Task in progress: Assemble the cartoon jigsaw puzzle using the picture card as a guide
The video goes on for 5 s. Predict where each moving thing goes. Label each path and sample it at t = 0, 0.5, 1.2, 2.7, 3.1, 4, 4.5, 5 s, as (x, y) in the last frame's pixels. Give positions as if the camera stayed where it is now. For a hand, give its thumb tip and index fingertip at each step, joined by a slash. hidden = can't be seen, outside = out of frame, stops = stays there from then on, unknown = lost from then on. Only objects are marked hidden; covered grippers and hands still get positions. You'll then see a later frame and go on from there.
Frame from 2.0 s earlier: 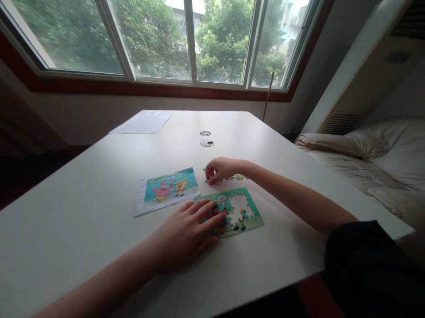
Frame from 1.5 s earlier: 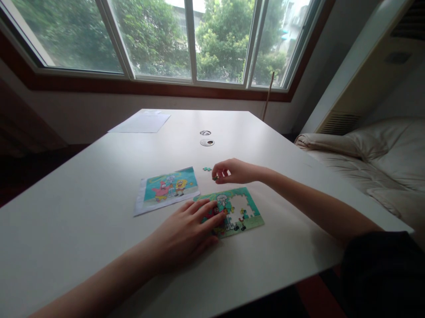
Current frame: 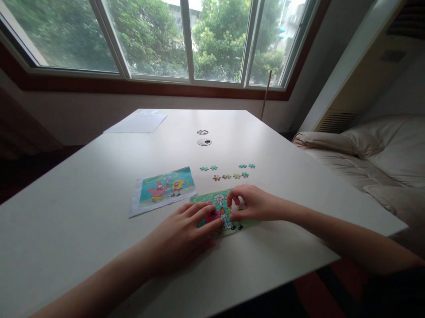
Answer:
yellow and teal jigsaw piece: (226, 177) (226, 177) (226, 177) (227, 180) (229, 200) (229, 201) hidden hidden
left hand: (211, 239)/(225, 223) (218, 238)/(223, 226) (221, 228)/(228, 218) (223, 229)/(228, 214) stops
right hand: (232, 218)/(231, 209) (253, 175)/(249, 172) (249, 179)/(245, 173) (231, 182)/(232, 180) (233, 203)/(227, 202) (231, 205)/(228, 202) (243, 177)/(241, 177) (240, 178)/(237, 176)

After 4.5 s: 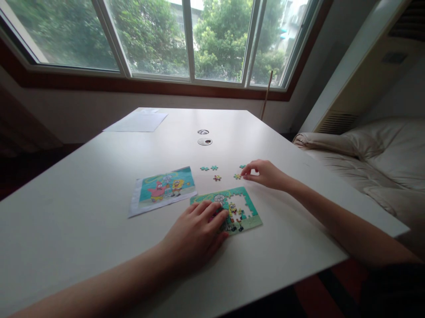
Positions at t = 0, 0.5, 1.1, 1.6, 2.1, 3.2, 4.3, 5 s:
yellow and green jigsaw piece: (237, 177) (237, 177) (237, 181) (224, 197) (231, 191) (238, 207) hidden hidden
left hand: (224, 231)/(230, 215) (224, 231)/(230, 217) (224, 218)/(228, 212) (227, 207)/(223, 212) (223, 206)/(224, 204) (220, 224)/(229, 212) (221, 228)/(229, 212) (221, 229)/(229, 213)
right hand: (243, 178)/(241, 177) (240, 179)/(238, 176) (240, 181)/(238, 178) (225, 200)/(223, 193) (233, 197)/(232, 193) (239, 208)/(238, 208) (224, 177)/(220, 174) (221, 183)/(216, 178)

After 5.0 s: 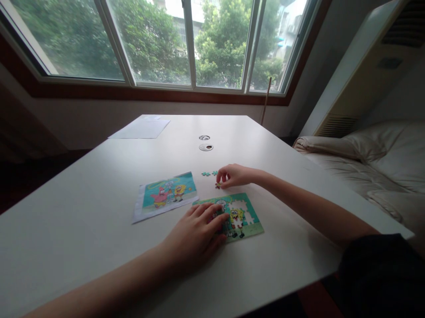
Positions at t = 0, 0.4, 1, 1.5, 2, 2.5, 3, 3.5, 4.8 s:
yellow and red jigsaw piece: (218, 185) (227, 196) (237, 220) (238, 221) (237, 223) (239, 224) hidden hidden hidden
teal jigsaw piece: (247, 181) (247, 181) (247, 181) (247, 181) (247, 181) (247, 181) (247, 181) (246, 182) (250, 206)
left hand: (223, 235)/(231, 219) (223, 235)/(230, 218) (223, 234)/(233, 229) (222, 235)/(233, 229) (221, 236)/(239, 226) (223, 237)/(236, 226) (223, 238)/(236, 226) (240, 258)/(244, 231) (242, 256)/(247, 231)
right hand: (223, 188)/(218, 184) (232, 200)/(233, 196) (240, 220)/(240, 219) (240, 222)/(241, 221) (238, 223)/(241, 220) (244, 196)/(244, 196) (250, 180)/(247, 177) (248, 184)/(246, 182) (252, 211)/(245, 207)

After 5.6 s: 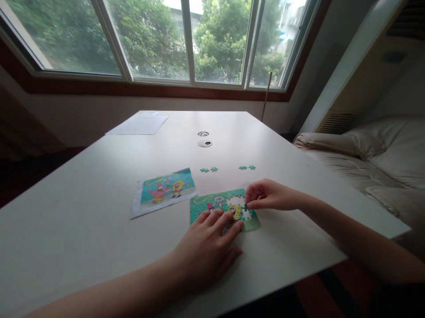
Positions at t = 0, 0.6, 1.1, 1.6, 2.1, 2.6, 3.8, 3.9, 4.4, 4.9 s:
teal jigsaw piece: (242, 168) (242, 168) (242, 168) (242, 168) (243, 168) (241, 175) (242, 201) (242, 201) (241, 201) hidden
left hand: (238, 250)/(244, 226) (239, 249)/(245, 225) (238, 248)/(245, 225) (239, 248)/(244, 225) (236, 246)/(243, 224) (236, 245)/(244, 228) (240, 243)/(251, 229) (240, 243)/(252, 229) (243, 243)/(251, 228) (224, 227)/(234, 214)
right hand: (249, 210)/(247, 207) (249, 214)/(248, 214) (248, 216)/(249, 208) (254, 181)/(254, 182) (244, 172)/(243, 169) (245, 180)/(241, 178) (243, 205)/(243, 201) (243, 205)/(242, 202) (244, 204)/(241, 203) (255, 167)/(250, 165)

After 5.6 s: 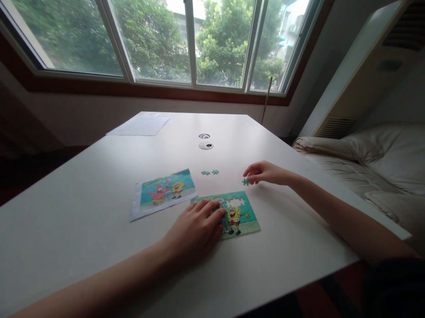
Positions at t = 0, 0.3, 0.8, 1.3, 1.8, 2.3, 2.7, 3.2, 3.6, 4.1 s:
teal jigsaw piece: (246, 182) (241, 187) (242, 197) (239, 199) (240, 201) hidden hidden hidden hidden hidden
teal jigsaw piece: (215, 172) (215, 172) (215, 172) (215, 172) (215, 172) (215, 172) (215, 172) (225, 183) (232, 202) (231, 201)
right hand: (247, 181)/(243, 179) (244, 187)/(237, 184) (243, 199)/(242, 198) (242, 201)/(240, 201) (240, 202)/(239, 192) (233, 181)/(230, 178) (216, 174)/(213, 171) (226, 183)/(225, 182) (234, 204)/(231, 201) (233, 203)/(230, 201)

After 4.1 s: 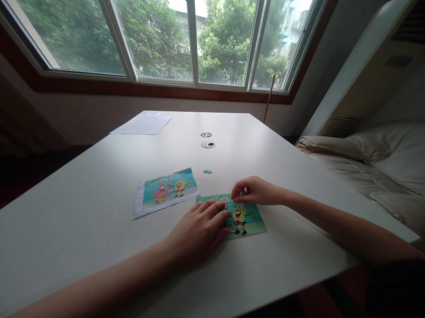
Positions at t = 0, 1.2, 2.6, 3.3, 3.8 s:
left hand: (226, 228)/(232, 216) (227, 201)/(225, 210) (227, 216)/(234, 205) (221, 218)/(228, 212) (220, 218)/(228, 211)
right hand: (236, 202)/(233, 200) (235, 197)/(233, 194) (242, 199)/(242, 200) (226, 178)/(224, 178) (210, 177)/(210, 174)

